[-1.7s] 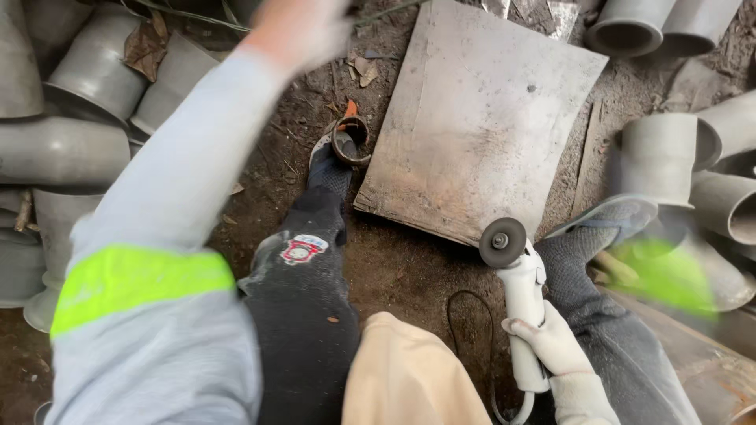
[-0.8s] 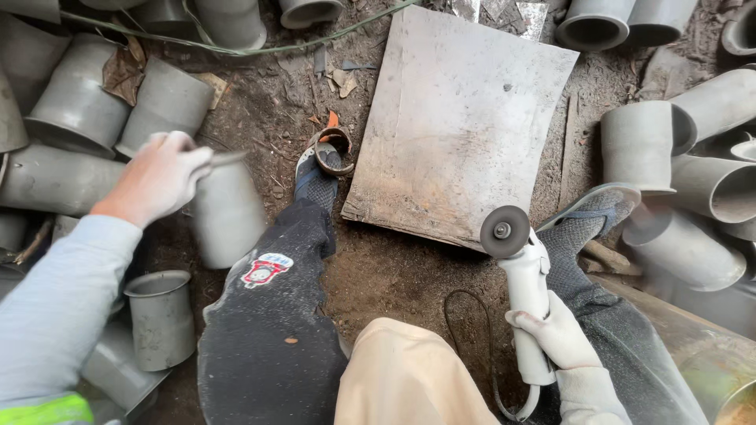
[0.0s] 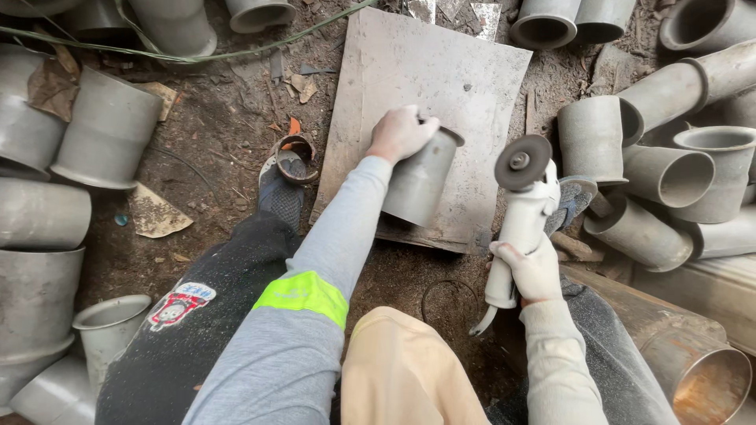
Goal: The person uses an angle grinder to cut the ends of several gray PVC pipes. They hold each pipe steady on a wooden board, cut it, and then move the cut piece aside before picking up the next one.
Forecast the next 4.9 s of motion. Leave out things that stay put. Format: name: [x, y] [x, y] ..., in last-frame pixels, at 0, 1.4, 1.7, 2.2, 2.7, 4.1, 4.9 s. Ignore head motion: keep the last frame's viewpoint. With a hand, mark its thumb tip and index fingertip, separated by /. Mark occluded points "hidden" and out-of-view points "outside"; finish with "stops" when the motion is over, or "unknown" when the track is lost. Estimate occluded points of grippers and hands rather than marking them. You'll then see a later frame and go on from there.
white angle grinder: [523, 215] [487, 151] [488, 152] [487, 157] [485, 161] [483, 192] [479, 207]
right hand: [497, 244]/[508, 229] [471, 184]/[483, 173] [472, 185]/[482, 175] [470, 191]/[481, 181] [468, 195]/[480, 183] [470, 225]/[482, 208] [463, 242]/[477, 223]

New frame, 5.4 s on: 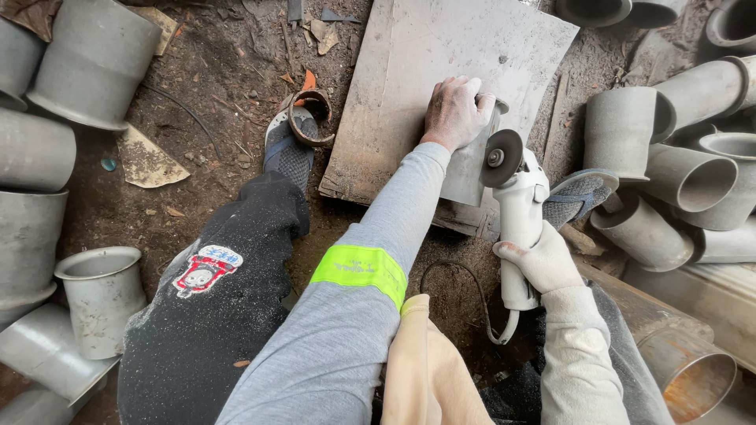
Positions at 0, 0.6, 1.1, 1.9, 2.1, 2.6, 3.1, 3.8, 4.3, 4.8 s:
white angle grinder: [519, 213] [514, 228] [508, 268] [508, 278] [512, 275] [513, 267] [526, 264] [541, 148] [533, 132] [531, 135]
gray flanged PVC pipe: [96, 63] [96, 63] [96, 63] [96, 63] [107, 62] [133, 61] [427, 59] [462, 143] stops
left hand: [488, 93]/[476, 105] [489, 92]/[477, 102] [490, 93]/[478, 102] outside outside [115, 24]/[124, 20] outside [476, 75]/[469, 84] stops
right hand: [500, 246]/[515, 231] [494, 262]/[513, 242] [491, 302]/[507, 279] [496, 309]/[504, 289] [501, 306]/[507, 285] [498, 301]/[508, 282] [508, 290]/[518, 276] [517, 179]/[530, 166] [510, 161]/[520, 155] [507, 166]/[517, 162]

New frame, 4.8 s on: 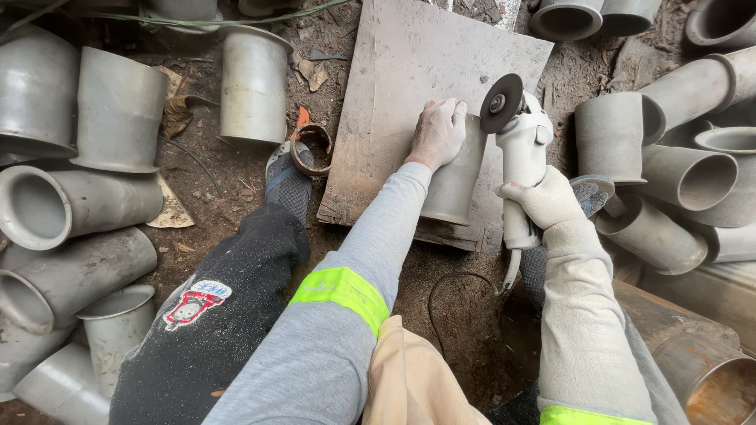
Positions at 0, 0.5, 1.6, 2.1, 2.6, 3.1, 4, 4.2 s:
white angle grinder: [522, 157] [519, 162] [513, 186] [511, 200] [508, 213] [507, 227] [504, 252] [504, 255]
right hand: [500, 189]/[511, 183] [499, 192]/[510, 187] [494, 215]/[507, 202] [495, 230]/[505, 217] [491, 245]/[505, 229] [488, 257]/[505, 238] [484, 285]/[505, 268] [484, 287]/[505, 269]

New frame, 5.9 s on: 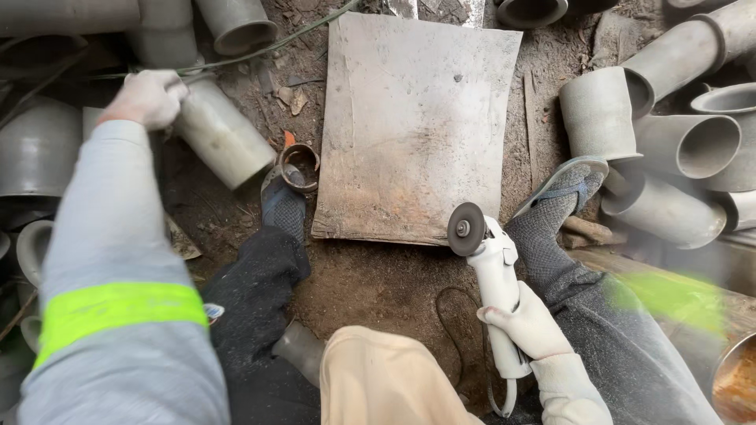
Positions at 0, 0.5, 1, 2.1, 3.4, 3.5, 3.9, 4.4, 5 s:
white angle grinder: [496, 283] [506, 266] [495, 186] [481, 146] [477, 157] [476, 157] [474, 167] [473, 181] [472, 197]
gray flanged PVC pipe: [222, 132] [406, 157] [422, 164] stops
left hand: [180, 84]/[176, 79] [434, 99]/[425, 96] [419, 97]/[415, 120] [422, 92]/[422, 117] stops
right hand: [482, 311]/[493, 293] [487, 293]/[502, 280] [471, 219]/[494, 204] [461, 181]/[486, 164] [461, 190]/[476, 174] [460, 191]/[476, 176] [460, 201]/[473, 182] [458, 212]/[472, 195] [456, 231]/[476, 212]

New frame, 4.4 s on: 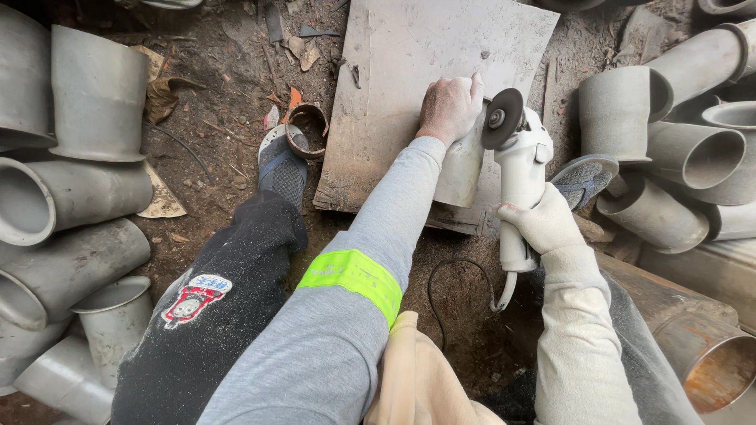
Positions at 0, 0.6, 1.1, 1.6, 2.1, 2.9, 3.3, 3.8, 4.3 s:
white angle grinder: [521, 176] [518, 194] [515, 206] [511, 220] [507, 238] [499, 299] [484, 287] [494, 275] [504, 266]
gray flanged PVC pipe: [461, 153] [462, 153] [463, 153] [463, 153] [465, 154] [450, 136] [615, 7] hidden hidden
gray flanged PVC pipe: [99, 94] [99, 94] [99, 94] [99, 94] [99, 94] [99, 94] [99, 94] [99, 94] [137, 91]
left hand: [480, 73]/[472, 103] [480, 72]/[472, 101] [480, 73]/[473, 103] [480, 73]/[473, 102] [480, 74]/[473, 105] [467, 62]/[456, 87] [583, 1]/outside [171, 9]/outside [119, 54]/[127, 28]
right hand: [501, 207]/[515, 191] [497, 227]/[517, 209] [493, 238]/[514, 220] [490, 252]/[509, 232] [487, 271]/[506, 251] [487, 330]/[499, 304] [474, 317]/[486, 296] [481, 301]/[492, 281] [490, 296]/[501, 280]

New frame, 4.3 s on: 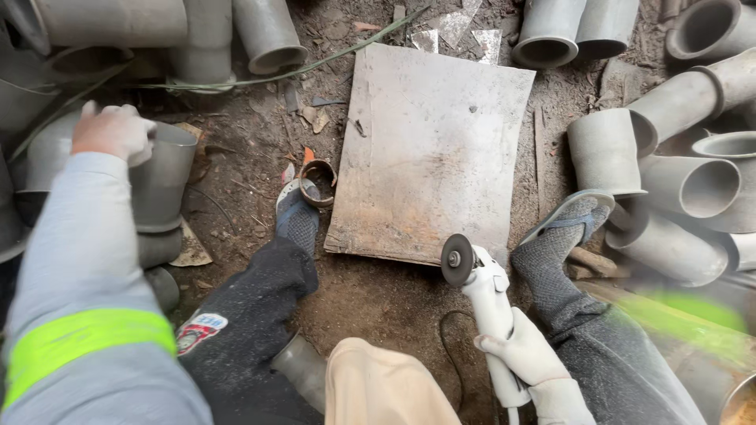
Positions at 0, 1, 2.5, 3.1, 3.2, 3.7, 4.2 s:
white angle grinder: [490, 311] [504, 240] [488, 179] [486, 188] [486, 190] [484, 200] [484, 214]
gray flanged PVC pipe: [159, 177] [424, 193] [415, 194] stops
left hand: [148, 148]/[156, 127] [432, 132]/[427, 147] [434, 132]/[435, 149] stops
right hand: [478, 341]/[490, 324] [483, 267]/[499, 249] [471, 208]/[483, 200] [471, 217]/[482, 209] [470, 219]/[482, 210] [468, 231]/[482, 216] [469, 245]/[482, 227]

